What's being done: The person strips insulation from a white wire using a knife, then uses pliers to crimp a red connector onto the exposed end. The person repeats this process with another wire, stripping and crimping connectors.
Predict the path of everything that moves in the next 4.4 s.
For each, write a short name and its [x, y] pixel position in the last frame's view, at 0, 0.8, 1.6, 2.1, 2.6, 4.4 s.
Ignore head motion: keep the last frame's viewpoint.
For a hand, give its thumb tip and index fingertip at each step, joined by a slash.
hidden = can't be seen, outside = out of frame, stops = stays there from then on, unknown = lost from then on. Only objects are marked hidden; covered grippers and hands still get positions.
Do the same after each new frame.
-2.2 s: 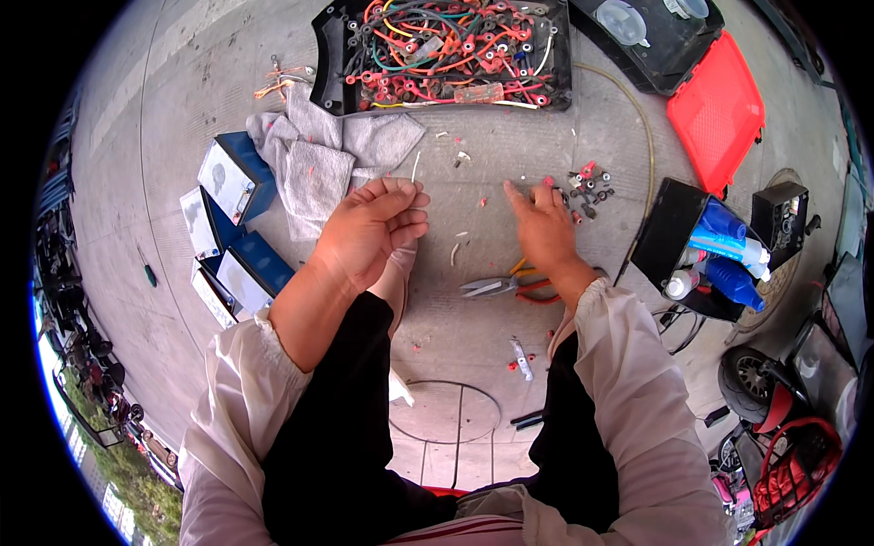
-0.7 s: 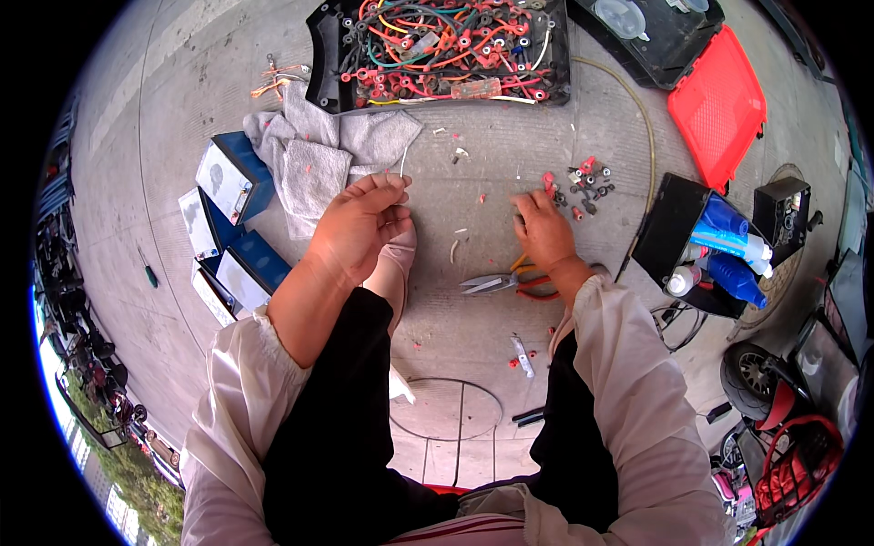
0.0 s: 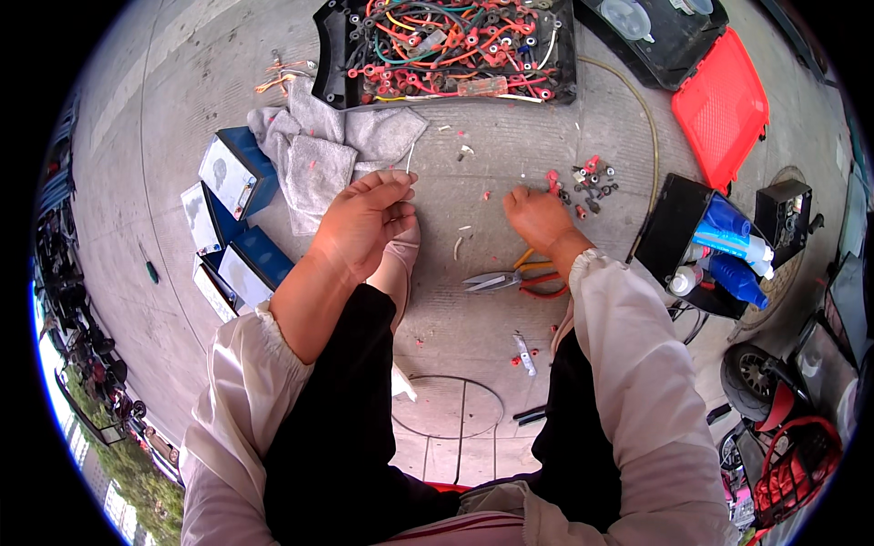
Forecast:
right hand: [522, 212]/[520, 204] [524, 213]/[525, 204] [519, 210]/[528, 200] [514, 197]/[531, 183] [524, 183]/[534, 176] [541, 179]/[540, 163]

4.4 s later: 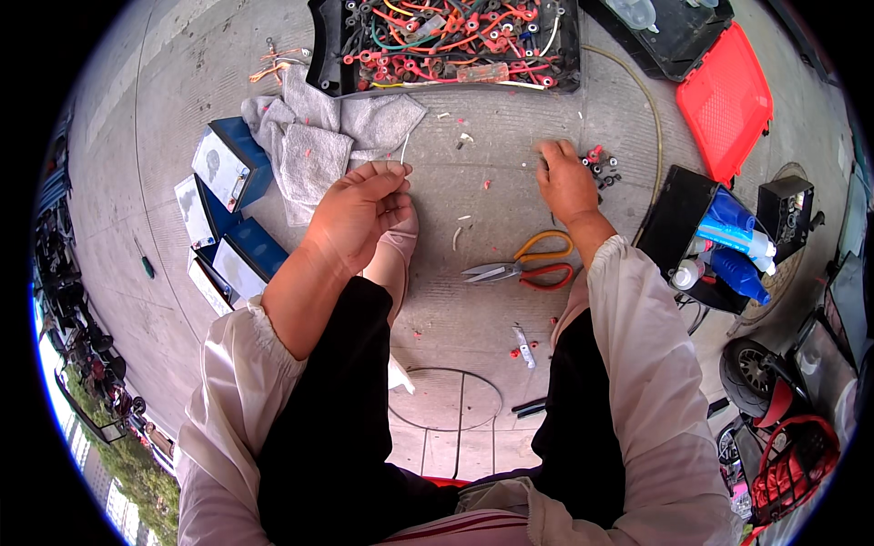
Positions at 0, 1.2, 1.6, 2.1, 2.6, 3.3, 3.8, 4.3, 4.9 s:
right hand: [542, 168]/[540, 152] [532, 172]/[530, 164] [530, 174]/[530, 166] [535, 177]/[537, 167] [526, 177]/[529, 168] [527, 172]/[531, 168] [538, 179]/[539, 171] [530, 176]/[531, 168] [530, 170]/[525, 163]

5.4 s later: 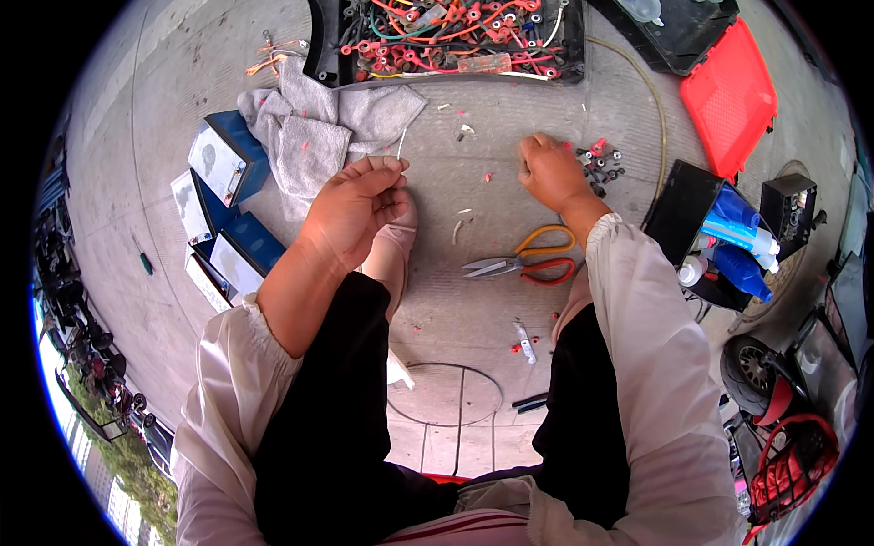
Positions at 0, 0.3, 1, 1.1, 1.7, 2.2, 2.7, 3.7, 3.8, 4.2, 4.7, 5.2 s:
short white wire: [402, 143] [404, 143] [401, 144] [399, 145] [404, 144] [477, 144] [485, 151] [489, 158] [490, 172] [493, 229] [484, 147] [462, 221]
thin dark wire: hidden hidden hidden hidden [558, 207] [485, 171] [491, 165] hidden hidden hidden hidden hidden
left hand: [391, 163]/[403, 167] [396, 163]/[406, 165] [390, 163]/[402, 166] [389, 163]/[400, 167] [394, 163]/[405, 165] [461, 170]/[476, 169] [464, 172]/[481, 177] [467, 177]/[474, 182] [470, 187]/[473, 189] [466, 217]/[467, 207] [467, 171]/[478, 184] [442, 217]/[448, 205]
right hand: [526, 163]/[528, 156] [530, 173]/[537, 166] [525, 166]/[523, 158] [523, 165]/[521, 158] [552, 142]/[552, 150] [497, 160]/[492, 163] [508, 161]/[495, 160] [498, 185]/[492, 172] [497, 186]/[492, 173] [492, 214]/[489, 214] [493, 176]/[493, 173] [472, 216]/[465, 208]

